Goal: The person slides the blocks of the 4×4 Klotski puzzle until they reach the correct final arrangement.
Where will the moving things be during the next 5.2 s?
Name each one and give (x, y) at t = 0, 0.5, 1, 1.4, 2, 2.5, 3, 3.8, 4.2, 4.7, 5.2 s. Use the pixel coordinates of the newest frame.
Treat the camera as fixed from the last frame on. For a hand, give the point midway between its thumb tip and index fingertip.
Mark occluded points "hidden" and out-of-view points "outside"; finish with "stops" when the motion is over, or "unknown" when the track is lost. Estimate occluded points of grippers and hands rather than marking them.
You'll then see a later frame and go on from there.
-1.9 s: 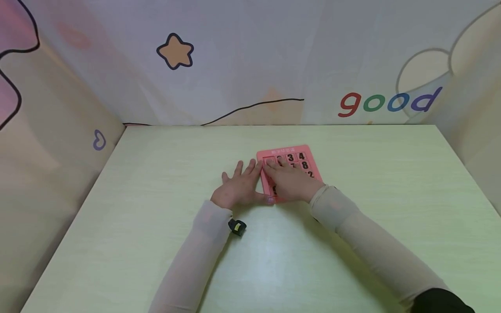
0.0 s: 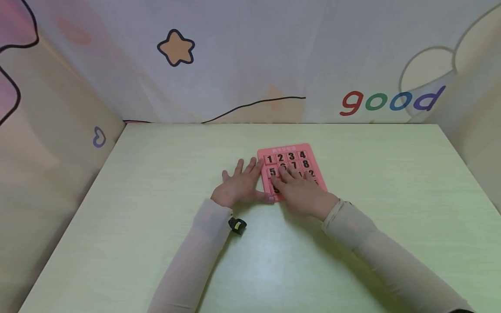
pink number tile 9: (276, 189) (276, 189) (276, 189) (276, 188) (274, 178) stops
pink number tile 13: hidden hidden (288, 186) (288, 186) (288, 186) (288, 186) (287, 187) (277, 187) stops
pink number tile 14: hidden hidden (301, 184) (301, 184) (301, 184) (301, 184) (301, 184) (301, 184) (301, 185) (296, 186) (288, 187)
right hand: (277, 185) (277, 183) (284, 198) (284, 200) (280, 190) (288, 192) (287, 195) (279, 196) (291, 196) (290, 196) (283, 197)

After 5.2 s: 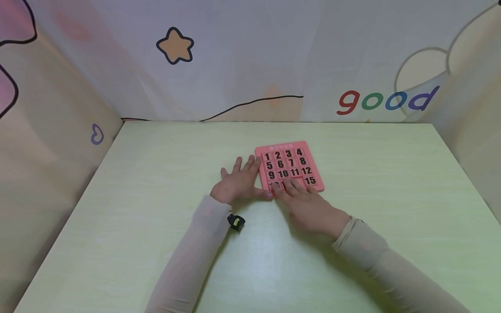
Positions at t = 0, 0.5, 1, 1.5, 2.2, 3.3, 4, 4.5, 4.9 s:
pink number tile 15: (310, 181) (310, 180) (309, 181) (299, 183) (299, 182) hidden hidden (299, 188) (299, 188)
pink number tile 12: (306, 170) (306, 170) (306, 170) (306, 170) (306, 170) (307, 171) (311, 181) hidden hidden
pink number tile 8: (303, 161) (303, 161) (303, 161) (303, 161) (303, 161) (303, 161) (303, 161) (306, 167) (309, 176)
right hand: (281, 194) (296, 192) (294, 193) (283, 196) (281, 195) (290, 182) (294, 186) (293, 183) (294, 193)

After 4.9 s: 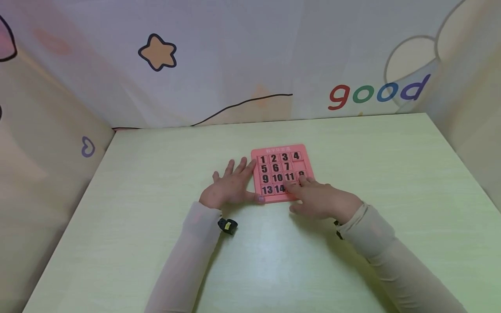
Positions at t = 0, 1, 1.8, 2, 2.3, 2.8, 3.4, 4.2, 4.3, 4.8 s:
pink number tile 3: (285, 157) (285, 157) (283, 156) (292, 155) stops
pink number tile 2: (273, 158) (273, 158) (273, 158) (273, 158) (273, 158) (273, 158) (281, 157) stops
right hand: (287, 193) (280, 174) (271, 173) (278, 171) (280, 167) (265, 169) (271, 166) (278, 166) (276, 169) (266, 177)

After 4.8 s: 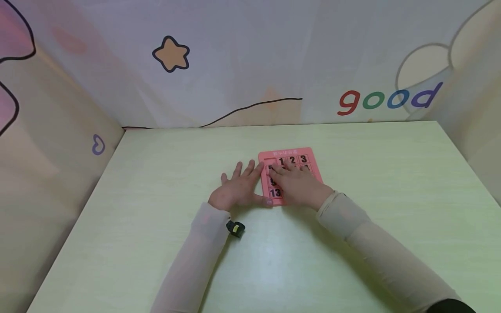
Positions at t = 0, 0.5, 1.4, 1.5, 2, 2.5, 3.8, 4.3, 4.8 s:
pink number tile 9: (273, 182) (273, 182) (272, 175) (271, 171) stops
right hand: (274, 180) (275, 177) (276, 186) (275, 186) (276, 188) (282, 202) stops

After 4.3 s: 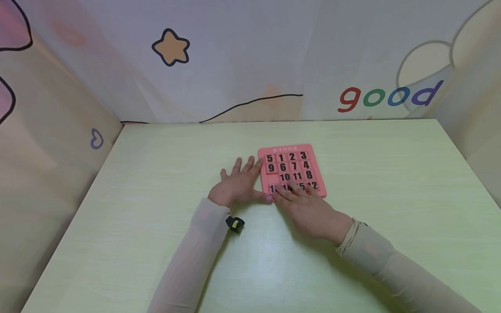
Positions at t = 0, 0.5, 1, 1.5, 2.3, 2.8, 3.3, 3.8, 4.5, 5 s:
pink number tile 13: (275, 189) (275, 188) (274, 185) (273, 182) (272, 177) (274, 187) stops
right hand: (282, 202) (281, 200) (281, 197) (279, 194) (277, 188) (279, 192) (274, 184) (268, 172) (275, 167) (272, 167)

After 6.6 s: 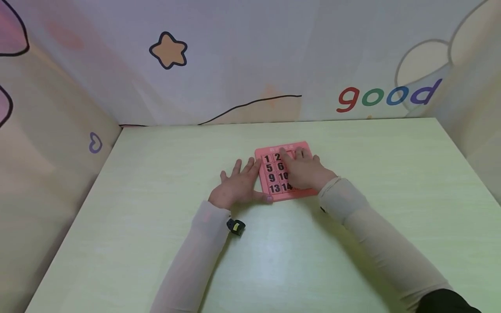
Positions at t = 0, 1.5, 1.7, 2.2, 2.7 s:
pink number tile 3: (300, 153) (290, 156) stops
right hand: (284, 161) (298, 184) (297, 181) (300, 190) (300, 188)

